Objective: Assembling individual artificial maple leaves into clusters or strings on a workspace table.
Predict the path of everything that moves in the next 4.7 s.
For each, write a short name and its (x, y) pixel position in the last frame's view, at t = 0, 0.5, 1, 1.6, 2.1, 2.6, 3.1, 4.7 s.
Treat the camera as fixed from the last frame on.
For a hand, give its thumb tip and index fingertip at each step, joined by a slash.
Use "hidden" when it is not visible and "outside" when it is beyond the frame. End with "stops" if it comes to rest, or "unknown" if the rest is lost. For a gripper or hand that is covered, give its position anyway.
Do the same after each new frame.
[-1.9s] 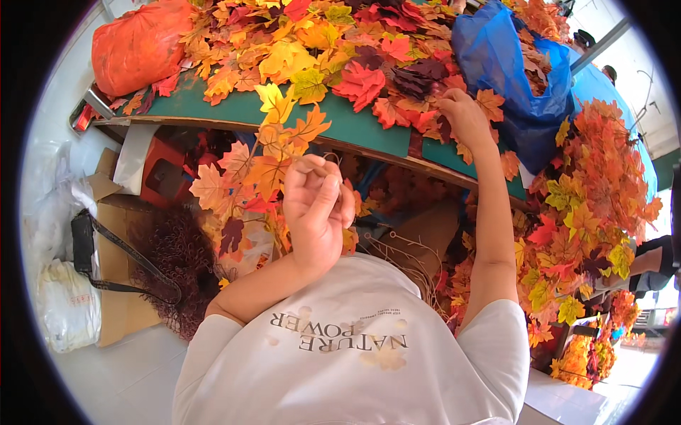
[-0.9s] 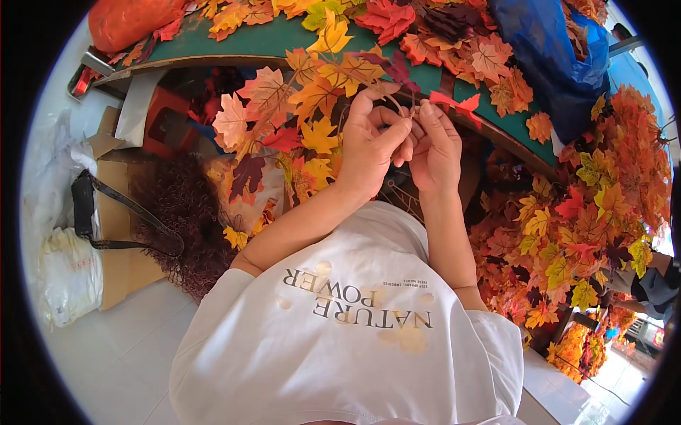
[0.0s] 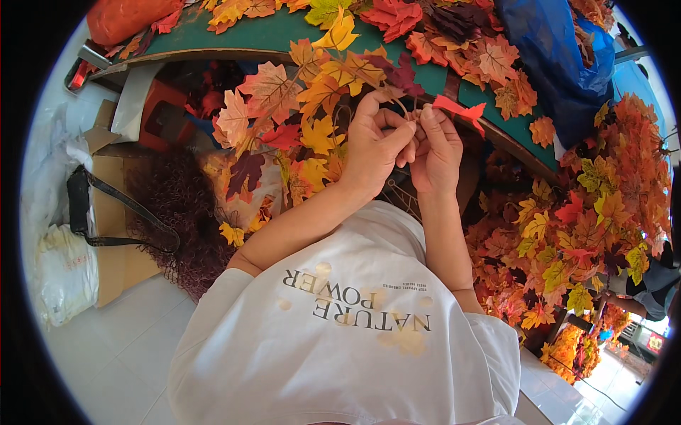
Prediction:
artificial maple leaf garland: (293, 117) (300, 108) (294, 105) (309, 97) (312, 90) (322, 87) (280, 76) (291, 96)
maroon and red leaf sprig: (429, 93) (436, 101) (434, 104) (420, 115) (428, 117) (426, 102) (375, 20) (343, 59)
rust-orange leaf sprig: hidden hidden hidden hidden hidden (529, 94) (513, 95) (406, 74)
left hand: (414, 124)/(402, 95) (411, 128)/(406, 102) (403, 122)/(399, 117) (399, 127)/(399, 122) (396, 127)/(398, 125) (398, 129)/(403, 126) (364, 87)/(371, 66) (386, 100)/(385, 87)
right hand: (430, 114)/(423, 113) (420, 122)/(428, 116) (414, 123)/(419, 118) (403, 130)/(404, 126) (405, 130)/(404, 130) (410, 121)/(409, 117) (520, 67)/(520, 67) (404, 93)/(390, 97)

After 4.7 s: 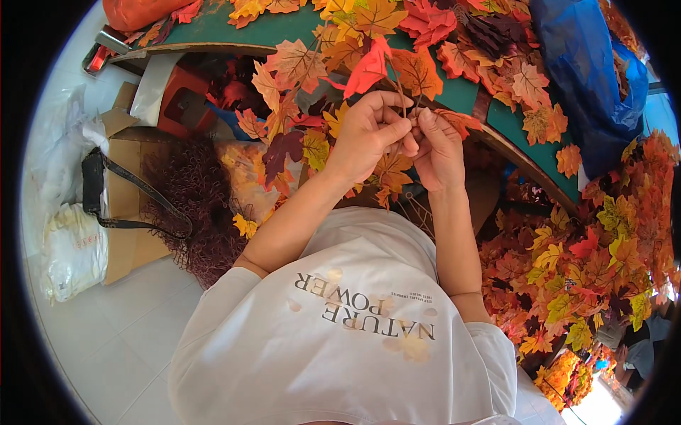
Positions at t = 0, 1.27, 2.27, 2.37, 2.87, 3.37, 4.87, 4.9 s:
artificial maple leaf garland: (309, 106) (295, 122) (342, 113) (337, 115) (326, 119) (323, 121) (315, 129) (315, 129)
maroon and red leaf sprig: (367, 69) (299, 69) (337, 64) (332, 66) (317, 68) (315, 74) (340, 87) (340, 88)
rust-orange leaf sprig: (434, 93) (386, 85) (419, 99) (414, 96) (399, 88) (391, 89) (383, 82) (383, 83)
peach-yellow leaf sprig: hidden (550, 122) (550, 122) (553, 122) (568, 123) (577, 108) (433, 119) (433, 119)
left hand: (410, 119)/(410, 103) (365, 101)/(361, 93) (395, 121)/(407, 108) (394, 125)/(408, 105) (403, 130)/(422, 111) (405, 129)/(420, 118) (422, 141)/(413, 117) (422, 141)/(413, 118)
right hand: (429, 111)/(415, 114) (394, 129)/(392, 112) (566, 140)/(571, 133) (562, 139)/(565, 133) (574, 126)/(577, 123) (587, 111)/(588, 102) (442, 127)/(435, 128) (442, 127)/(436, 128)

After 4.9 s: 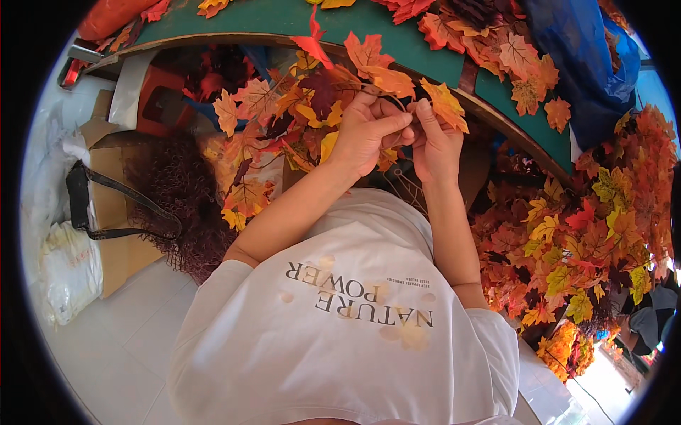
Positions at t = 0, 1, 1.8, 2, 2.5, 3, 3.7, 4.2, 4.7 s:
artificial maple leaf garland: (293, 112) (291, 115) (288, 113) (280, 115) (285, 109) (346, 129) (363, 129) (345, 138) (401, 141)
maroon and red leaf sprig: (316, 66) (317, 66) (308, 67) (301, 73) (249, 51) hidden hidden hidden hidden
rust-orange leaf sprig: (362, 56) (362, 59) (370, 46) (356, 47) (327, 34) (345, 25) (337, 29) (310, 17) (358, 40)
peach-yellow leaf sprig: (417, 91) (419, 95) (416, 99) (410, 98) (303, 18) (275, 12) (257, 48) (206, 58) (265, 23)
left hand: (407, 115)/(397, 91) (406, 117)/(398, 95) (396, 111)/(395, 93) (392, 109)/(391, 94) (357, 62)/(358, 44) (366, 72)/(368, 67) (375, 67)/(377, 63) (293, 30)/(301, 22) (357, 66)/(367, 51)
right hand: (427, 100)/(421, 101) (421, 105)/(416, 104) (404, 109)/(405, 108) (400, 110)/(402, 106) (381, 117)/(381, 110) (392, 114)/(384, 84) (410, 136)/(405, 119) (443, 165)/(443, 144) (510, 118)/(516, 105)

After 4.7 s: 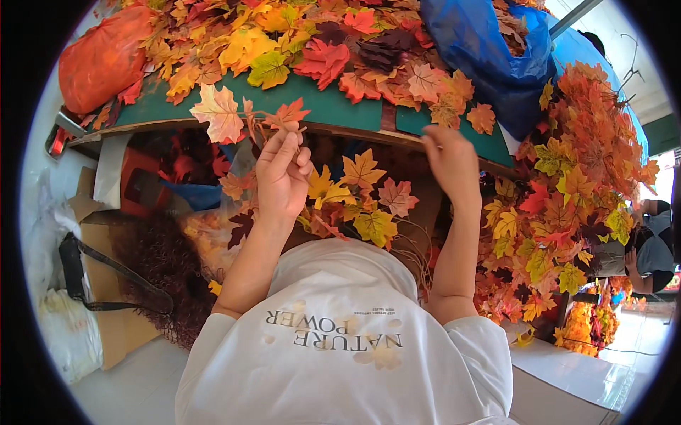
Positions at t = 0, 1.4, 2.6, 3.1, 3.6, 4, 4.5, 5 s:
artificial maple leaf garland: (335, 186) (247, 163) (251, 171) (256, 176) (257, 175) (259, 173) (265, 168) (263, 160)
rust-orange leaf sprig: (287, 115) (276, 118) (271, 124) (271, 130) (275, 127) (286, 125) (278, 125) hidden
peach-yellow leaf sprig: (220, 113) (222, 118) (220, 145) (231, 149) (232, 146) (238, 142) (239, 145) (212, 159)
yellow-green leaf sprig: (269, 69) (264, 60) (298, 107) (299, 119) (306, 119) (314, 121) (314, 131) (247, 124)
left hand: (290, 136)/(296, 122) (282, 133)/(288, 123) (302, 147)/(292, 133) (316, 152)/(304, 137) (314, 151)/(302, 138) (314, 154)/(305, 142) (311, 157)/(305, 144) (294, 147)/(296, 140)
right hand: (429, 140)/(432, 127) (300, 65)/(295, 61) (329, 126)/(326, 123) (331, 136)/(327, 135) (324, 144)/(324, 139) (323, 144)/(324, 137) (316, 159)/(320, 148) (309, 159)/(308, 145)

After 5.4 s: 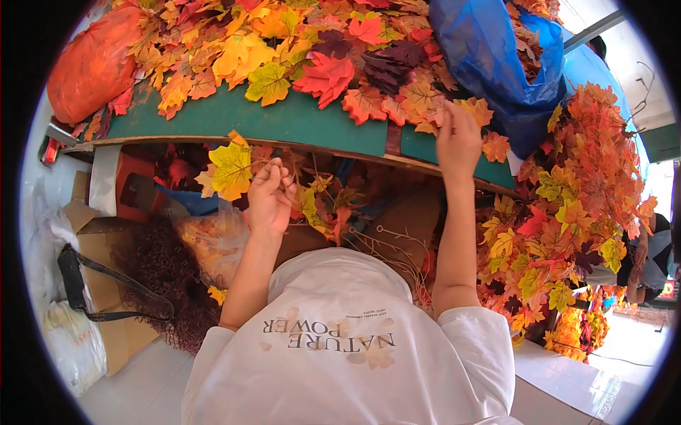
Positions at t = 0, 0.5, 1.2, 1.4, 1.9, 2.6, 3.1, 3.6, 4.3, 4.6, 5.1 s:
artificial maple leaf garland: (282, 186) (282, 189) (261, 193) (260, 187) (254, 183) (245, 187) (246, 191) (248, 188) (248, 197) (252, 197) (243, 196)
peach-yellow leaf sprig: (209, 178) (210, 182) (201, 173) (200, 168) (198, 166) (191, 171) (200, 178) (205, 170) (204, 191) (204, 201) (205, 214)
yellow-green leaf sprig: (231, 170) (231, 163) (224, 164) (224, 165) (223, 162) (216, 164) (226, 167) (233, 165) (236, 197) (236, 183) (216, 187)
golden yellow leaf sprig: (243, 56) (243, 56) (243, 56) (236, 55) (243, 50) (277, 121) (287, 133) (287, 134) (286, 146) (289, 139) (285, 138)
left hand: (274, 167)/(277, 161) (275, 160)/(279, 152) (263, 165)/(269, 159) (264, 164)/(269, 157) (261, 163)/(266, 156) (271, 164)/(264, 145) (282, 168)/(273, 153) (281, 166)/(272, 153) (281, 170)/(274, 164) (272, 164)/(267, 161) (258, 165)/(257, 160)
right hand: (446, 114)/(448, 104) (459, 102)/(459, 96) (280, 44)/(271, 40) (249, 47)/(244, 31) (247, 40)/(253, 38) (286, 131)/(287, 126) (298, 144)/(295, 145) (293, 156)/(289, 158) (286, 165)/(284, 168) (288, 167)/(281, 170) (300, 176)/(287, 171)

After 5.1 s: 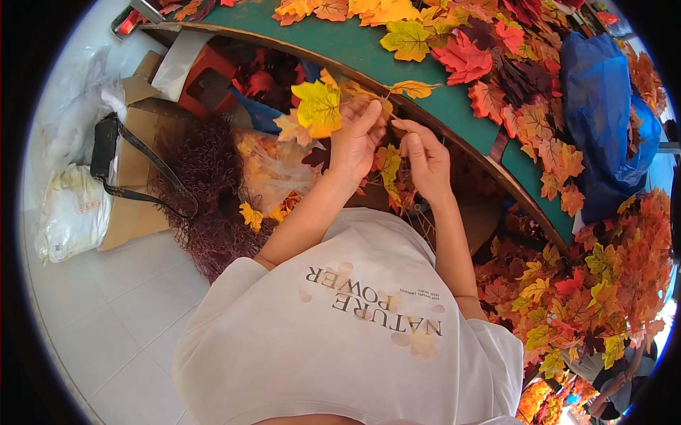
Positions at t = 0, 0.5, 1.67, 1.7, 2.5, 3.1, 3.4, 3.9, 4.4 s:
artificial maple leaf garland: (340, 127) (357, 126) (372, 135) (371, 136) (369, 135) (360, 134) (356, 129) (381, 132) (359, 121)
yellow-green leaf sprig: (317, 106) (330, 125) (350, 137) (350, 136) (350, 138) (339, 136) (315, 131) (340, 152) (321, 143)
golden yellow leaf sprig: (402, 93) (399, 95) (424, 96) (425, 95) (425, 96) (398, 87) (372, 69) (367, 77) (320, 71)
salmon and orange leaf sprig: hidden (548, 139) (464, 123) (465, 123) (454, 129) (441, 121) (412, 100) (421, 112) (376, 85)
left hand: (371, 105)/(370, 100) (389, 126)/(392, 120) (415, 142)/(414, 132) (416, 142)/(415, 132) (419, 145)/(418, 135) (408, 132)/(408, 125) (379, 106)/(382, 101) (418, 144)/(431, 148) (374, 109)/(383, 105)
right hand: (410, 135)/(398, 125) (408, 148)/(408, 126) (450, 135)/(443, 132) (448, 136)/(440, 132) (440, 142)/(429, 144) (422, 147)/(416, 141) (405, 165)/(399, 150) (432, 164)/(422, 153) (480, 200)/(477, 207)

